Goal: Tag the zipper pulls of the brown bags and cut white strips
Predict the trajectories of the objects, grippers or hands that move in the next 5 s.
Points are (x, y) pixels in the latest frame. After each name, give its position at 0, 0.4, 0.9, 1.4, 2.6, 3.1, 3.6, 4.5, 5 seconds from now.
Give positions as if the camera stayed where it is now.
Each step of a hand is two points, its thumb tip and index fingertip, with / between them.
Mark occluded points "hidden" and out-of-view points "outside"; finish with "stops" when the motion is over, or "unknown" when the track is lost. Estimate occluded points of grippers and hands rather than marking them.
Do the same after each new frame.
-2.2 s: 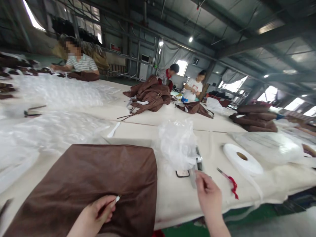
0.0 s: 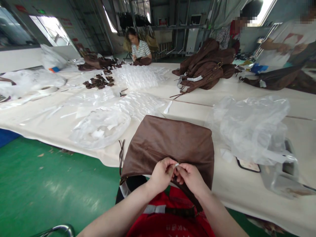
brown leather shoulder bag: (170, 147) (170, 147) (171, 148) (170, 148) (172, 147) (170, 147) (170, 148) (171, 139) (172, 136)
white wrapping strip: (177, 165) (177, 165) (177, 167) (177, 165) (186, 162) hidden hidden hidden hidden
left hand: (174, 165)/(177, 167) (174, 169)/(178, 169) (175, 171)/(178, 168) (173, 171)/(179, 164) (184, 161)/(182, 161) (184, 157)/(184, 154) (171, 167)/(169, 141) (164, 139)/(163, 125) (169, 131)/(165, 119)
right hand: (176, 167)/(176, 174) (177, 167)/(176, 174) (180, 169)/(180, 173) (178, 168)/(180, 175) (190, 162)/(191, 165) (192, 164)/(191, 167) (186, 165)/(180, 163) (187, 180)/(184, 168) (280, 150)/(278, 143)

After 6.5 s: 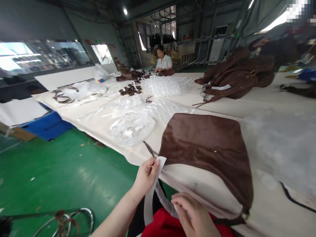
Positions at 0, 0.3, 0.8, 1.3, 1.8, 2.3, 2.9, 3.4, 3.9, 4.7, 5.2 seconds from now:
brown leather shoulder bag: (207, 146) (206, 145) (200, 143) (197, 146) (197, 146) (197, 147) (199, 146) (201, 148) (200, 147) (205, 149) (205, 147)
white wrapping strip: (156, 172) (124, 206) (160, 203) (143, 188) (146, 199) (144, 199) (143, 202) (148, 194) (142, 202) (140, 202) (136, 195)
left hand: (160, 162)/(161, 169) (151, 171)/(154, 173) (160, 198)/(160, 205) (147, 189)/(142, 195) (146, 202)/(149, 203) (144, 201)/(146, 203) (144, 205)/(145, 206) (150, 197)/(146, 206) (144, 194)/(139, 211) (141, 192)/(142, 202) (137, 189)/(137, 198)
right hand: (178, 207)/(171, 206) (167, 200)/(164, 205) (158, 177)/(162, 186) (162, 177)/(162, 177) (168, 172)/(169, 171) (167, 173)/(169, 173) (166, 175)/(171, 176) (153, 188)/(157, 189) (159, 177)/(158, 180) unknown

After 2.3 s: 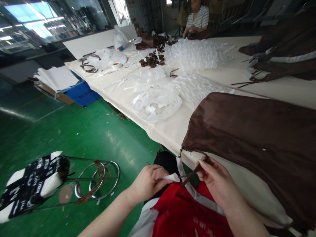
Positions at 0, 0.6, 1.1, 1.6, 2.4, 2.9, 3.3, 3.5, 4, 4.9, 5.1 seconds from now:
brown leather shoulder bag: (254, 142) (255, 140) (258, 144) (258, 142) (262, 145) (257, 142) (258, 142) (261, 143) (264, 144) (265, 150) (266, 149)
white wrapping strip: (171, 178) (170, 181) (174, 175) (170, 181) (166, 179) (162, 172) (166, 173) (169, 173) (168, 177) (181, 160) (178, 165)
left hand: (172, 181)/(172, 182) (171, 184)/(171, 185) (178, 179)/(172, 185) (173, 176)/(165, 188) (168, 171)/(167, 180) (163, 167)/(163, 175) (169, 165)/(169, 173) (175, 163)/(171, 173) (175, 161)/(168, 172) (177, 163)/(177, 170) (173, 166)/(173, 173)
right hand: (201, 162)/(202, 161) (197, 162)/(200, 163) (181, 170)/(183, 171) (190, 163)/(185, 164) unknown

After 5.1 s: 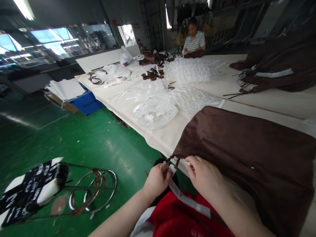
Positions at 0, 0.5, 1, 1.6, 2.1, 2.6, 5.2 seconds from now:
brown leather shoulder bag: (248, 153) (235, 150) (237, 150) (242, 152) (244, 153) (241, 150) (247, 152)
white wrapping strip: (173, 169) (171, 166) (175, 162) (178, 164) (175, 162) stops
left hand: (168, 171)/(167, 178) (168, 169)/(166, 179) (171, 164)/(172, 172) (176, 160)/(178, 165) (172, 161)/(173, 166) (171, 168)/(174, 164) (175, 164)/(170, 174)
right hand: (192, 166)/(188, 164) (180, 165)/(175, 159) (183, 165)/(179, 160) (182, 166)/(179, 163) (176, 161)/(176, 169) (175, 161)/(174, 166) unknown

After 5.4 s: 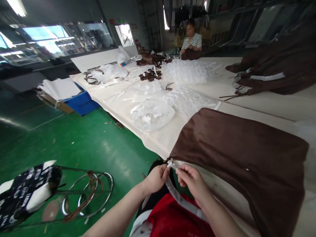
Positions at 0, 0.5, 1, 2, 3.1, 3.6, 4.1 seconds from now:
brown leather shoulder bag: (240, 153) (233, 151) (230, 153) (238, 158) (232, 156) (255, 155) (308, 154)
white wrapping strip: (171, 164) (170, 163) (168, 169) (173, 172) (170, 172) hidden hidden
left hand: (172, 168)/(168, 176) (170, 165)/(166, 175) (168, 171)/(168, 178) (167, 181)/(170, 173) (169, 172)/(164, 176) unknown
right hand: (178, 169)/(179, 176) (170, 168)/(173, 174) (169, 170)/(168, 175) (173, 177)/(173, 184) unknown

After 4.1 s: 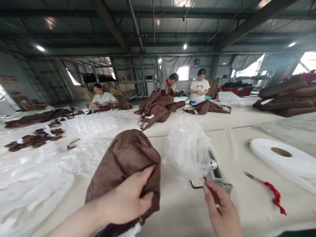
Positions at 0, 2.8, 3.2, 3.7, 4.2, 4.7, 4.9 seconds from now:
brown leather shoulder bag: (126, 174) (126, 213) (126, 215) (126, 211) (120, 218) (117, 216) (119, 214)
right hand: (205, 191)/(204, 188) outside outside (122, 229)/(120, 230) outside outside outside

